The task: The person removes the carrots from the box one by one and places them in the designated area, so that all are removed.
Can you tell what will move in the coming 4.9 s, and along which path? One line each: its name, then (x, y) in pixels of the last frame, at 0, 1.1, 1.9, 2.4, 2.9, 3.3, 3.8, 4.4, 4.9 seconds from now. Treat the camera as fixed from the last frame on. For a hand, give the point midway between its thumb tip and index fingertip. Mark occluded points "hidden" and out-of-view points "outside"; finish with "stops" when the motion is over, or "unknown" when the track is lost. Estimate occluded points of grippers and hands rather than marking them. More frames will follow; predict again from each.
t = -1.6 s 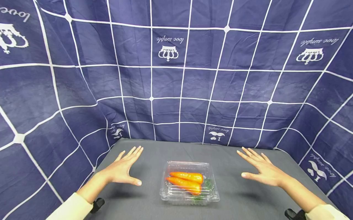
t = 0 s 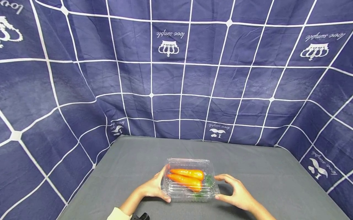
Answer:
clear plastic clamshell box with hinged lid: (190, 180) (189, 179) (190, 176) (190, 172) (190, 170) (190, 170) (190, 171) stops
right hand: (214, 190) (215, 190) (217, 159) (215, 143) (211, 141) (209, 149) (208, 158) (209, 161) (208, 156)

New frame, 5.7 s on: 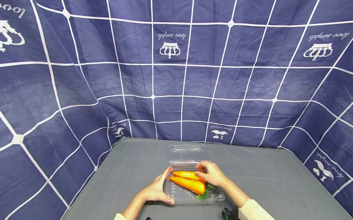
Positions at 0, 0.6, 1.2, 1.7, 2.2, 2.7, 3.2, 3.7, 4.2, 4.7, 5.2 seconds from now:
orange carrot with green leaves: (191, 175) (191, 175) (192, 175) (194, 167) (204, 158) (219, 158) (229, 165) (231, 172) (231, 175) stops
right hand: (194, 174) (193, 179) (193, 179) (195, 172) (206, 163) (221, 162) (231, 170) (234, 177) (233, 179) (233, 179) (230, 167)

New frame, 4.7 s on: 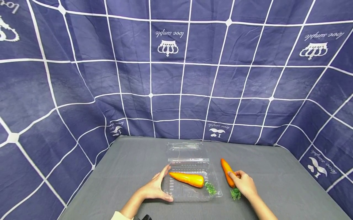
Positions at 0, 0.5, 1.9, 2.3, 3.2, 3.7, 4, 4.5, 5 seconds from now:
orange carrot with green leaves: (189, 179) (189, 179) (188, 179) (189, 179) (187, 176) (194, 162) (203, 159) (220, 160) (234, 163)
right hand: (231, 176) (227, 165) (191, 177) (190, 181) (188, 181) (193, 170) (204, 166) (220, 166) (235, 169)

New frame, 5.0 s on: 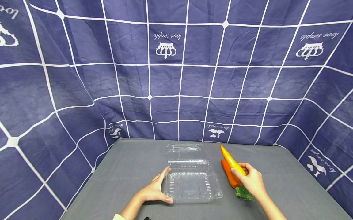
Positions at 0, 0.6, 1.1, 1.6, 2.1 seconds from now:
orange carrot with green leaves: (233, 163) (247, 168) (253, 169) (255, 172) (256, 174)
right hand: (234, 169) (249, 174) (257, 175) (260, 177) (260, 178)

